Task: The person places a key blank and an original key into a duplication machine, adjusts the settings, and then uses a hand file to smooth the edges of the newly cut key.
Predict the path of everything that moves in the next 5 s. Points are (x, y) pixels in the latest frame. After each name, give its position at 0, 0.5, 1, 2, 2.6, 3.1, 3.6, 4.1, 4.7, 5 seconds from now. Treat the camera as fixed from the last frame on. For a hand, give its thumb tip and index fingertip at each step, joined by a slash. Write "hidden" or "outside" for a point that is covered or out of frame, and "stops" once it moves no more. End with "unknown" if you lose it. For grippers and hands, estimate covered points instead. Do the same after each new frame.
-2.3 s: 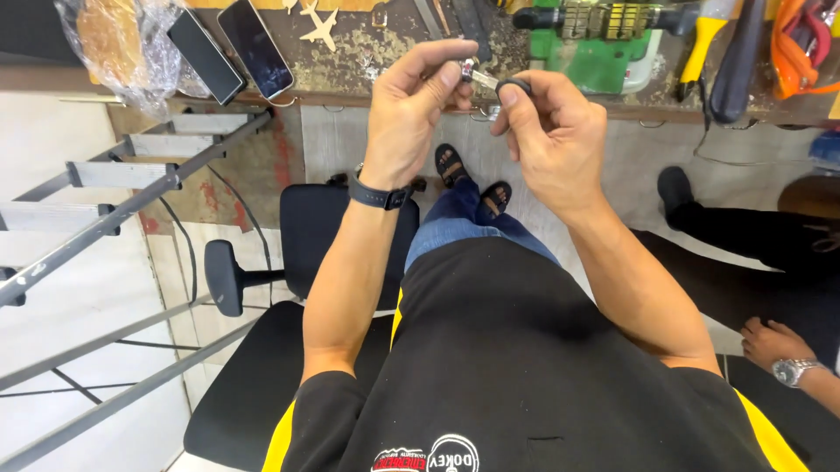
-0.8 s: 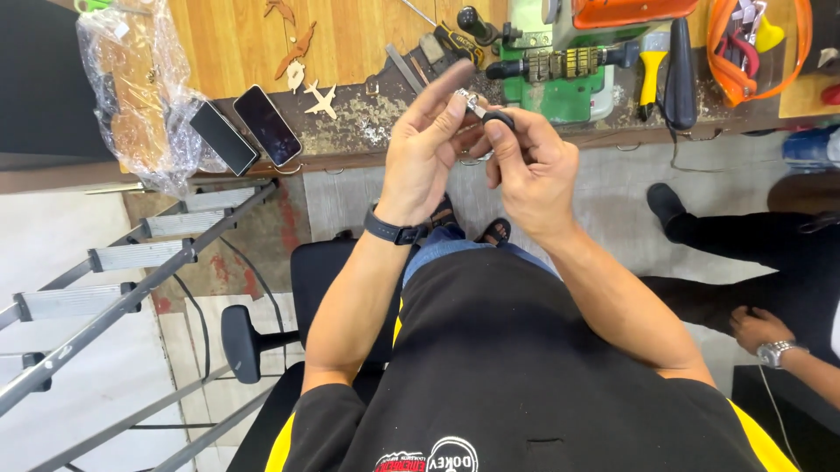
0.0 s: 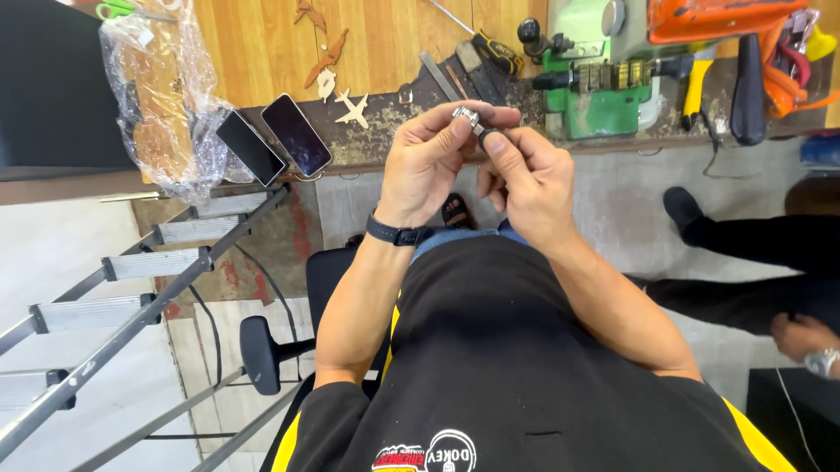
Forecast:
black-headed key: (484, 134) (485, 141) (485, 144) (505, 142) (508, 149) (502, 155) (498, 157) (495, 155) (498, 159) (496, 167)
small silver lock cylinder: (466, 118) (460, 122) (462, 125) (485, 129) (481, 128) (473, 131) (477, 141) stops
left hand: (472, 117)/(495, 104) (465, 124)/(484, 111) (470, 128)/(488, 119) (492, 130)/(506, 115) (470, 120)/(500, 116) (475, 130)/(493, 117) (481, 136)/(495, 126) (487, 135)/(500, 130) (487, 138)/(501, 131) (488, 142)/(505, 134)
right hand: (497, 135)/(481, 154) (484, 145)/(480, 162) (488, 146)/(480, 172) (510, 144)/(495, 147) (510, 157)/(516, 131) (508, 158)/(505, 143) (499, 158)/(496, 142) (503, 153)/(520, 143) (506, 160)/(495, 185) (496, 166)/(491, 182)

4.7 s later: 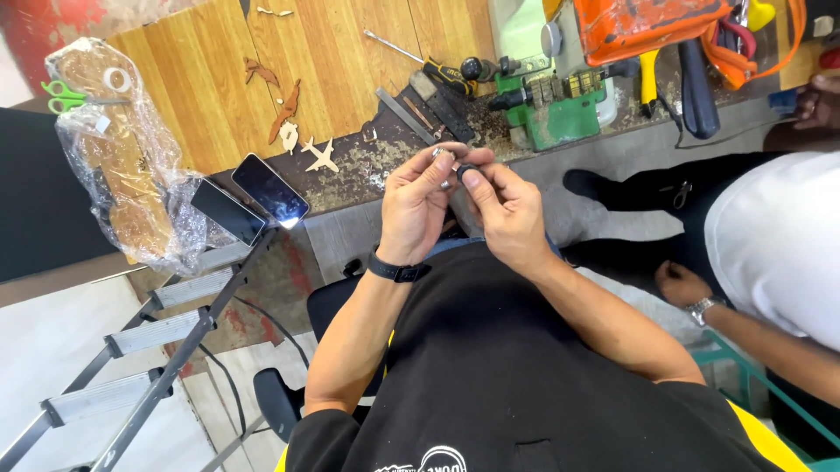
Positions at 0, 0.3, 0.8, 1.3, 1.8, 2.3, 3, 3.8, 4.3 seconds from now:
black-headed key: (463, 170) (462, 178) (460, 176) (483, 179) (508, 186) (533, 190) (530, 189) (488, 193) (483, 198)
small silver lock cylinder: (442, 156) (442, 159) (439, 160) (462, 162) (403, 164) (401, 168) stops
small silver lock cylinder: hidden hidden hidden hidden (480, 152) (480, 152) (480, 165) (455, 187) (451, 187)
left hand: (447, 154)/(459, 143) (448, 158)/(463, 146) (450, 159)/(459, 145) (456, 164)/(472, 156) (411, 161)/(407, 151) (430, 163)/(419, 145) (471, 164)/(479, 152) (459, 192)/(458, 170) (456, 190)/(457, 173)
right hand: (470, 170)/(465, 196) (462, 178)/(461, 194) (465, 173)/(463, 188) (476, 178)/(470, 188) (516, 196)/(506, 191) (536, 193)/(528, 188) (535, 192)/(530, 183) (497, 198)/(491, 186) (489, 200)/(485, 190)

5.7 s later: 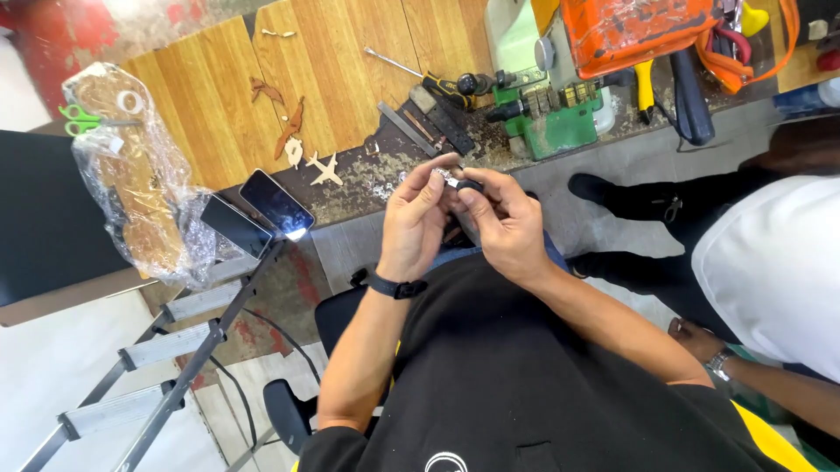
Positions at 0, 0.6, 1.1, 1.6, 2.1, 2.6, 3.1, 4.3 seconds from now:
black-headed key: (465, 185) (458, 194) (461, 191) (500, 225) (502, 219) (517, 224) (508, 227) (477, 214)
small silver lock cylinder: (442, 174) (444, 180) (448, 179) (337, 155) (439, 200) (451, 205) (450, 212) (450, 205)
left hand: (440, 172)/(452, 154) (438, 174)/(456, 169) (437, 172)/(455, 163) (324, 155)/(339, 139) (429, 197)/(450, 179) (439, 202)/(464, 184) (437, 208)/(465, 190) (457, 201)/(467, 184)
right hand: (467, 189)/(463, 170) (460, 195)/(450, 224) (465, 195)/(452, 201) (505, 232)/(491, 236) (514, 222)/(493, 204) (525, 232)/(514, 208) (513, 237)/(519, 203) (478, 221)/(481, 204)

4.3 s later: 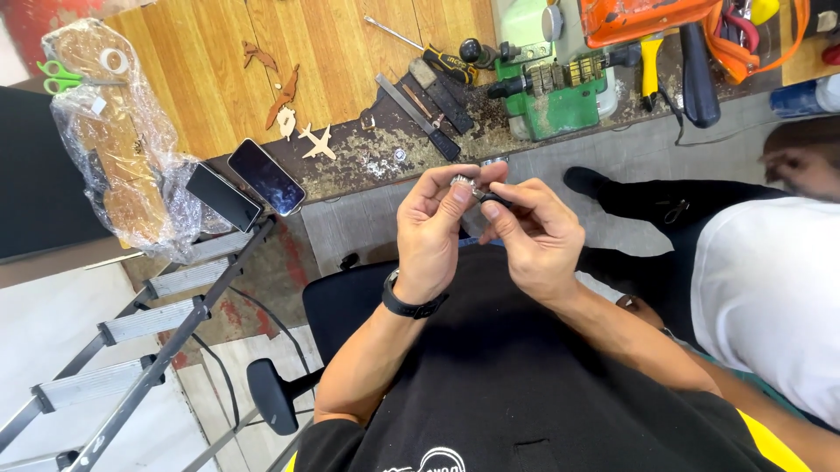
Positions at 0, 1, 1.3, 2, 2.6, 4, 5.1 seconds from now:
black-headed key: (488, 197) (479, 194) (480, 197) (474, 199) (465, 189) (471, 176) (471, 176)
small silver lock cylinder: (462, 185) (457, 181) (459, 186) (453, 187) (449, 178) (415, 183) (415, 183)
left hand: (469, 181)/(480, 165) (465, 179)/(474, 166) (464, 182)/(476, 171) (456, 185)/(468, 175) (446, 172)/(460, 165) (487, 247)/(486, 248) (745, 204)/(749, 177)
right hand: (489, 204)/(493, 187) (483, 197)/(475, 207) (481, 199)/(475, 211) (472, 197)/(469, 220) (467, 196)/(463, 207) (532, 219)/(537, 224) (783, 103)/(806, 118)

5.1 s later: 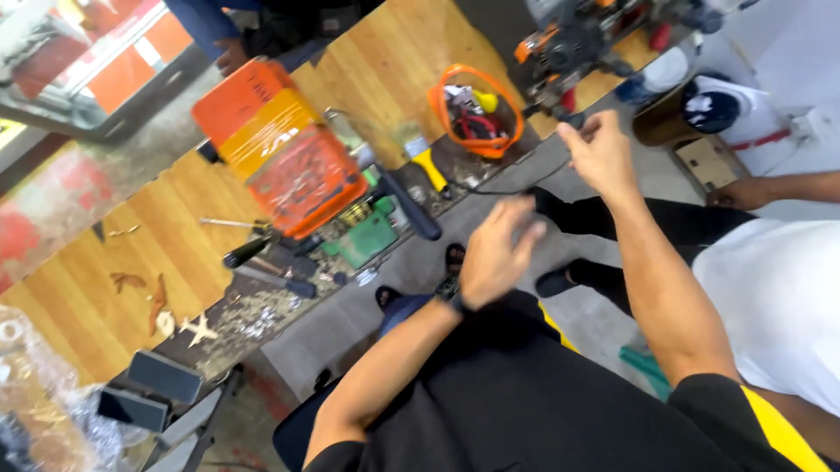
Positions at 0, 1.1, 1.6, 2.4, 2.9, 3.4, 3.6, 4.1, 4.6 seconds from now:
black-headed key: hidden (525, 208) (451, 303) (352, 341) (337, 308) (359, 284) (383, 292) (394, 345) hidden
black office chair: (308, 426) (308, 426) (308, 426) (308, 426) (327, 449) (348, 426) (352, 421) (335, 421) (302, 412)
left hand: (542, 225)/(537, 203) (523, 218)/(519, 210) (462, 312)/(448, 304) (411, 377)/(419, 388) (431, 387)/(450, 399) (443, 383)/(459, 390) (446, 375)/(464, 381) (392, 356)/(395, 339) (393, 365)/(400, 362)
right hand: (559, 126)/(587, 128) (536, 205)/(531, 193) (456, 302)/(451, 300) (351, 329)/(340, 340) (345, 310)/(330, 304) (367, 288)/(351, 283) (389, 295)/(380, 294) (399, 345)/(398, 343) (366, 382)/(354, 389)

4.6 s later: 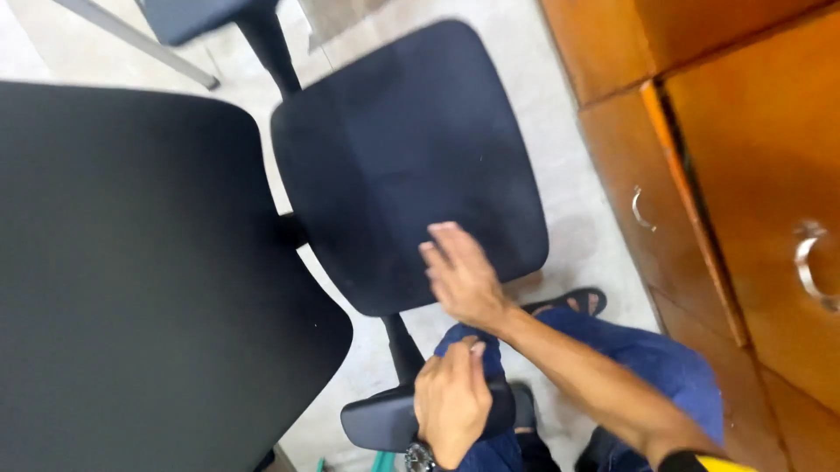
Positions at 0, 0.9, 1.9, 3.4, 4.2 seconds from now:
black office chair: (409, 168) (481, 169) (378, 236) (591, 366) (591, 366)
left hand: (478, 350)/(475, 351) (527, 417)/(520, 395) (394, 367)/(391, 376) (497, 190)/(525, 180) outside
right hand: (435, 269)/(426, 246) (396, 283)/(373, 250) (554, 331)/(549, 321) (597, 304)/(606, 282) outside

